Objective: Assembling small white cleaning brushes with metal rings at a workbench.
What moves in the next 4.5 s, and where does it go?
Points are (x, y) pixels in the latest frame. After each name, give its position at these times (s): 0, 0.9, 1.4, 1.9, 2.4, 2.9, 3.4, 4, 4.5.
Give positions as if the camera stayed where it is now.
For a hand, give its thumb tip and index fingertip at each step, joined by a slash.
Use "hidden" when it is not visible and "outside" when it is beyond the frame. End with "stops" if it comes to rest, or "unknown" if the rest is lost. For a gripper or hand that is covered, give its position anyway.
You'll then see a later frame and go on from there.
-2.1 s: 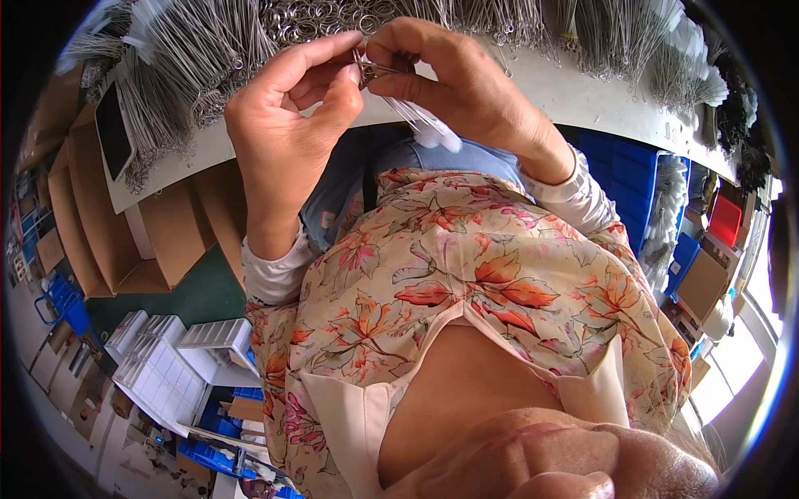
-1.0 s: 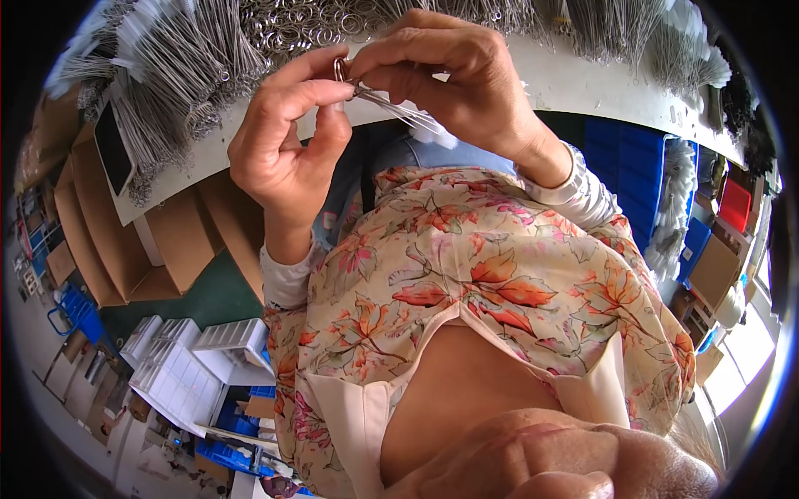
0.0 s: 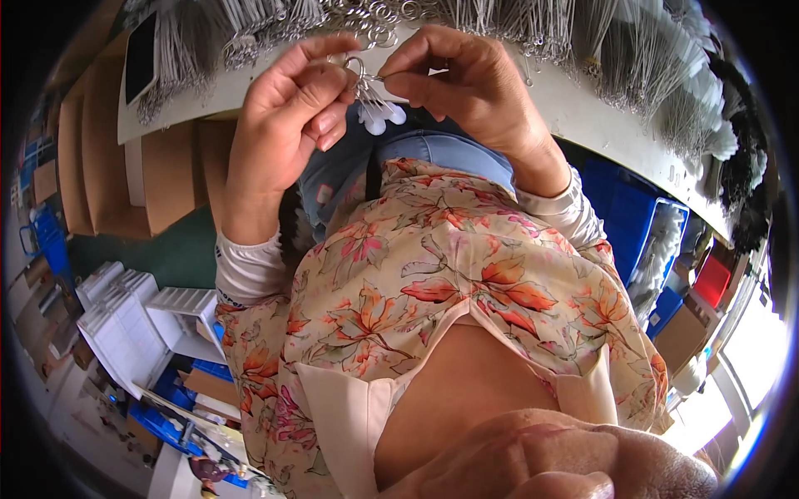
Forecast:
set of white brushes on a metal ring: (372, 100) (241, 200) hidden hidden hidden hidden hidden hidden hidden
left hand: (331, 67)/(361, 54) (281, 157)/(282, 153) (314, 144)/(308, 137) unknown
right hand: (394, 86)/(390, 80) (366, 111)/(364, 109) (365, 116)/(363, 116) (417, 7)/(401, 4) unknown

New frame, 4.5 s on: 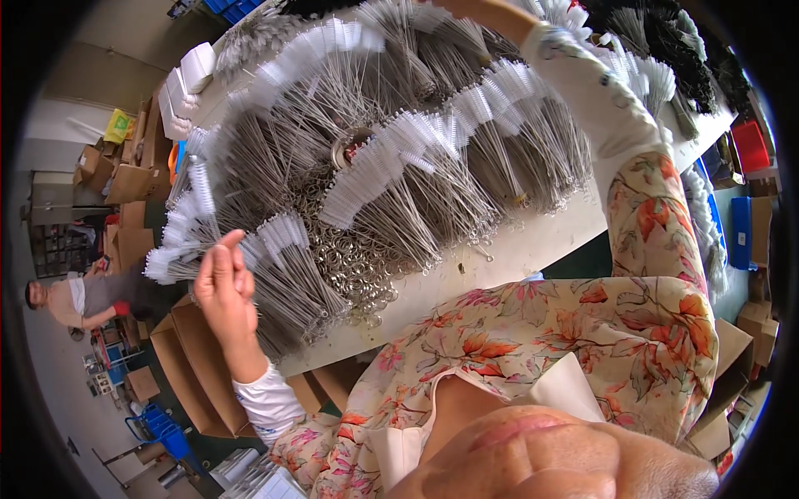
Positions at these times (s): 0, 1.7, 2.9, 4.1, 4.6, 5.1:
bunch of white wire brushes: (210, 215) (445, 207) (527, 231) (424, 286) (405, 283) (429, 291)
left hand: (212, 256)/(229, 242) (403, 257)/(397, 241) (396, 254)/(390, 252) (374, 304)/(359, 295) stops
right hand: (417, 2)/(414, 3) (419, 170)/(403, 175) (467, 253)/(466, 252) (383, 296)/(380, 297) stops

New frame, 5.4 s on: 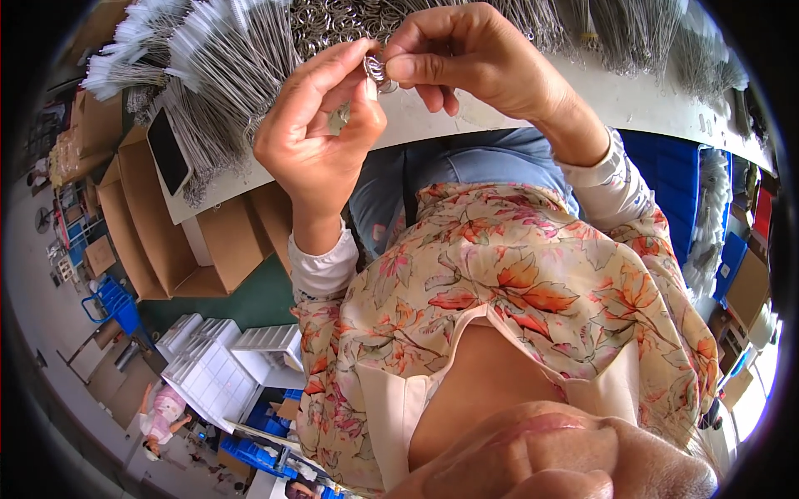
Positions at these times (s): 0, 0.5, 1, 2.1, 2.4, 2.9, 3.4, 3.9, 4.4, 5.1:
bunch of white wire brushes: (422, 85) (426, 97) (410, 86) (470, 84) (484, 85) stops
metal ring: (373, 69) (367, 76) (358, 72) (398, 110) (406, 118) (406, 118) (406, 118) (406, 118) hidden hidden
bunch of white wire brushes: hidden hidden hidden outside hidden outside hidden hidden (372, 125) (549, 87)
left hand: (366, 82)/(353, 46) (357, 88)/(352, 53) (349, 79)/(342, 47) (175, 91)/(168, 102) (182, 117)/(177, 124) (173, 126)/(174, 132) (140, 122)/(144, 111) (218, 70)/(248, 53) (423, 33)/(413, 9) (513, 147)/(496, 69)
right hand: (391, 63)/(386, 70) (386, 71)/(381, 85) (390, 74)/(387, 82) outside unknown

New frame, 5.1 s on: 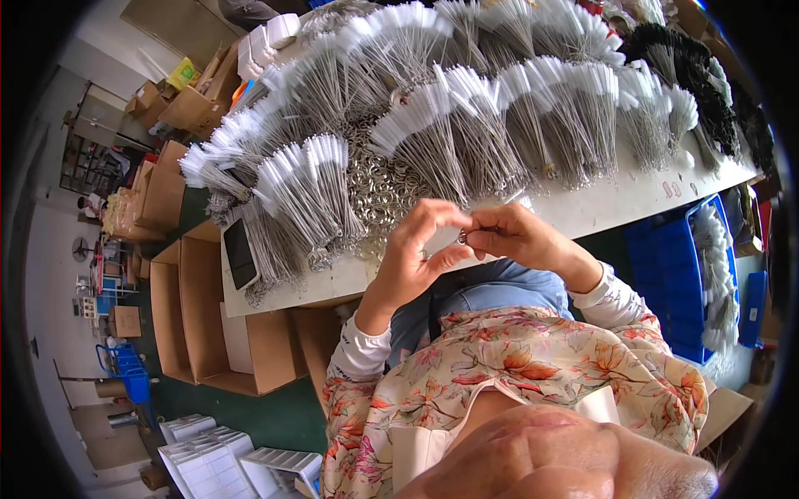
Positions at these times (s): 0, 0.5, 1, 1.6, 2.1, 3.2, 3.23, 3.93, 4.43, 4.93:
bunch of white wire brushes: (479, 231) (479, 231) (492, 222) (450, 268) (447, 261) (427, 271) (425, 273) (357, 311) (376, 357) hidden
metal ring: hidden hidden (424, 256) (422, 259) (417, 231) (400, 249) (399, 253) (334, 291) hidden hidden
bunch of white wire brushes: (499, 218) (630, 211) (524, 238) (492, 253) (431, 233) (418, 249) (416, 252) (367, 312) (380, 361) hidden
left hand: (479, 261)/(465, 215) (421, 250)/(414, 239) (424, 254)/(417, 258) (417, 262)/(422, 246) (413, 244)/(403, 219) (388, 244)/(394, 233) (382, 246)/(391, 237) (320, 283)/(331, 280) (400, 326)/(398, 323) (368, 321)/(362, 319)
right hand: (470, 240)/(467, 245) (576, 219)/(571, 217) (473, 251)/(468, 248) (446, 270)/(444, 272) (427, 225)/(421, 237) (423, 248)/(418, 250) (421, 253)/(416, 255) (370, 297)/(367, 289) (421, 294)/(420, 293) (416, 297)/(415, 297)

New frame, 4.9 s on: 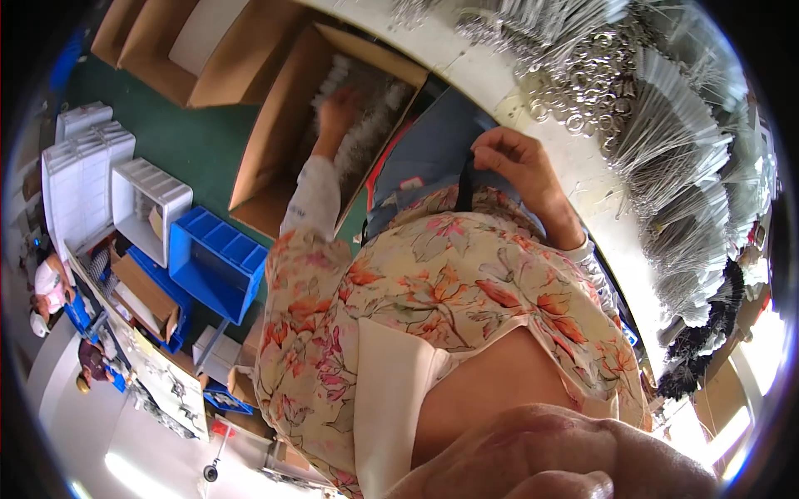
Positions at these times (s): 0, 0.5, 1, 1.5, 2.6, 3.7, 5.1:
bunch of white wire brushes: hidden hidden hidden hidden hidden outside (615, 220)
right hand: (480, 155)/(474, 150) (634, 123)/(628, 109) (716, 60)/(709, 53) unknown

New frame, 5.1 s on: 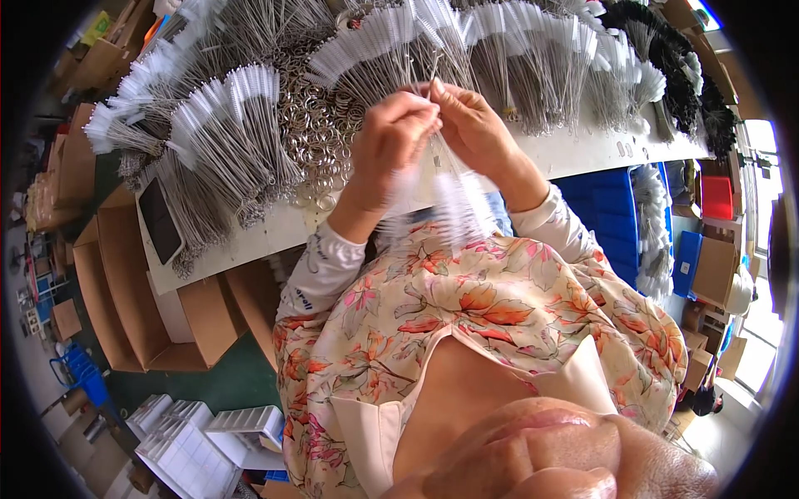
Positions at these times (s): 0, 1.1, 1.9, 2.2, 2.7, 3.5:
bunch of white wire brushes: (443, 175) (574, 141) (592, 180) (597, 192) (593, 196) hidden
left hand: (434, 120)/(433, 109) (622, 316)/(639, 290) (598, 378)/(611, 366) (589, 387)/(598, 380) (605, 325)/(608, 321) (677, 307)/(673, 310)
right hand: (441, 84)/(412, 97) (555, 187)/(552, 189) (622, 177)/(620, 182) (618, 134)/(615, 134) (617, 137)/(612, 137) (616, 137)/(612, 140)

